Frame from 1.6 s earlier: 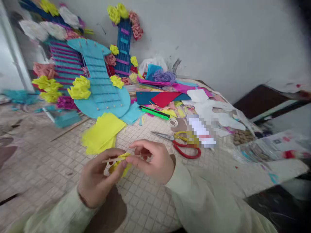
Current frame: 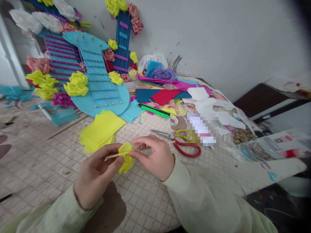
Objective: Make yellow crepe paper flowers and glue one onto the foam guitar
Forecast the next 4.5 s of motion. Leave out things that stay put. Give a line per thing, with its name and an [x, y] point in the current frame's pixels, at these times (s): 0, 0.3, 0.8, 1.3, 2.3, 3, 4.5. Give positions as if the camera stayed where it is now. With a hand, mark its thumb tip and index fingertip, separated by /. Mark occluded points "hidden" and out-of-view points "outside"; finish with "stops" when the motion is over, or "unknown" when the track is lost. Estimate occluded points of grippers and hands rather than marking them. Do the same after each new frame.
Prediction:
yellow crepe paper flower: [125, 158] [124, 160] [126, 157] [124, 156] [122, 151] [124, 152] [124, 149]
thin wooden stick: [127, 152] [136, 152] [138, 150] [129, 153] [126, 151] [130, 149] [133, 147]
white hot glue gun: hidden hidden hidden hidden outside outside [90, 212]
left hand: [126, 156]/[124, 148] [124, 157]/[123, 150] [123, 156]/[122, 148] [125, 156]/[122, 147] [130, 153]/[126, 142] [128, 151]/[124, 139] [63, 230]/[77, 204]
right hand: [129, 153]/[131, 146] [128, 155]/[128, 148] [132, 154]/[129, 146] [130, 155]/[127, 146] [130, 150]/[127, 152] [132, 150]/[129, 151] [132, 148]/[131, 150]

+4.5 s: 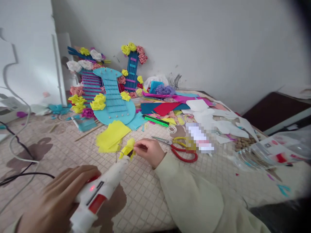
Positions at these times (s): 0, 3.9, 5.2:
white hot glue gun: [101, 189] [43, 137] [43, 137]
left hand: [85, 194]/[94, 180] [75, 183]/[81, 165] [123, 152]/[127, 151]

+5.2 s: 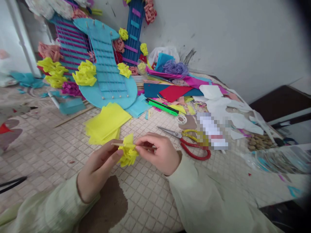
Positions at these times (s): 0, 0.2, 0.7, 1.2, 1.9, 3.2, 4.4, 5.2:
yellow crepe paper flower: [128, 152] [128, 152] [128, 153] [129, 152] [127, 150] [126, 149] [119, 145] [131, 158]
thin wooden stick: [138, 146] [138, 147] [135, 149] [137, 148] [134, 149] [135, 146] [168, 127] [149, 146]
left hand: [123, 149]/[129, 148] [124, 151]/[129, 149] [120, 152]/[126, 147] [130, 160]/[132, 148] [130, 152]/[128, 146] [130, 151]/[125, 144] [116, 142]/[113, 134] [130, 159]/[127, 160]
right hand: [137, 147]/[135, 148] [137, 147]/[135, 147] [136, 151]/[135, 149] [137, 151]/[136, 149] [136, 149]/[137, 156] [136, 147]/[135, 149] [150, 138]/[150, 131] [134, 155]/[146, 160]

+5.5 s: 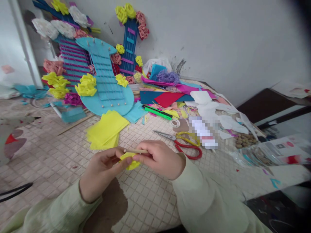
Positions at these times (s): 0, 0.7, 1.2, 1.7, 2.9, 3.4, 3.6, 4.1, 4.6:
yellow crepe paper flower: [130, 161] [128, 159] [126, 161] [126, 162] [125, 160] stops
thin wooden stick: [142, 151] [144, 148] [140, 150] [133, 152] [130, 147] [131, 147] [131, 146] [128, 145] [134, 145]
left hand: [133, 160]/[128, 162] [130, 156]/[135, 150] [130, 155]/[134, 151] [128, 158]/[134, 151] [128, 151]/[132, 148] [128, 150]/[129, 148] [128, 149]/[129, 145] [127, 148]/[131, 146] [127, 148]/[125, 137]
right hand: [132, 156]/[138, 160] [134, 149]/[137, 152] [135, 152]/[130, 146] [138, 153]/[125, 150] unknown

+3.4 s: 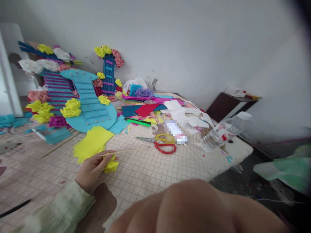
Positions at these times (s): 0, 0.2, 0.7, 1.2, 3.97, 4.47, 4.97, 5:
yellow crepe paper flower: [111, 164] [111, 163] [110, 162] [111, 162] [120, 147] [120, 148] [106, 153] [106, 154]
left hand: [113, 154]/[115, 154] [113, 154]/[115, 152] [112, 152]/[116, 152] [112, 152]/[110, 145] unknown

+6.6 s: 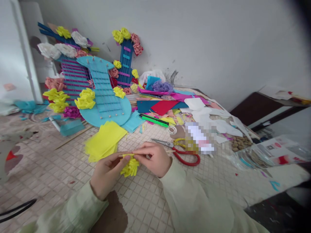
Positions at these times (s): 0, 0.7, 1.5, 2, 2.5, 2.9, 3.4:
yellow crepe paper flower: [130, 166] [129, 166] [131, 158] stops
white hot glue gun: [7, 146] [7, 146] [7, 146] [42, 166] [99, 199] [112, 193] [112, 193]

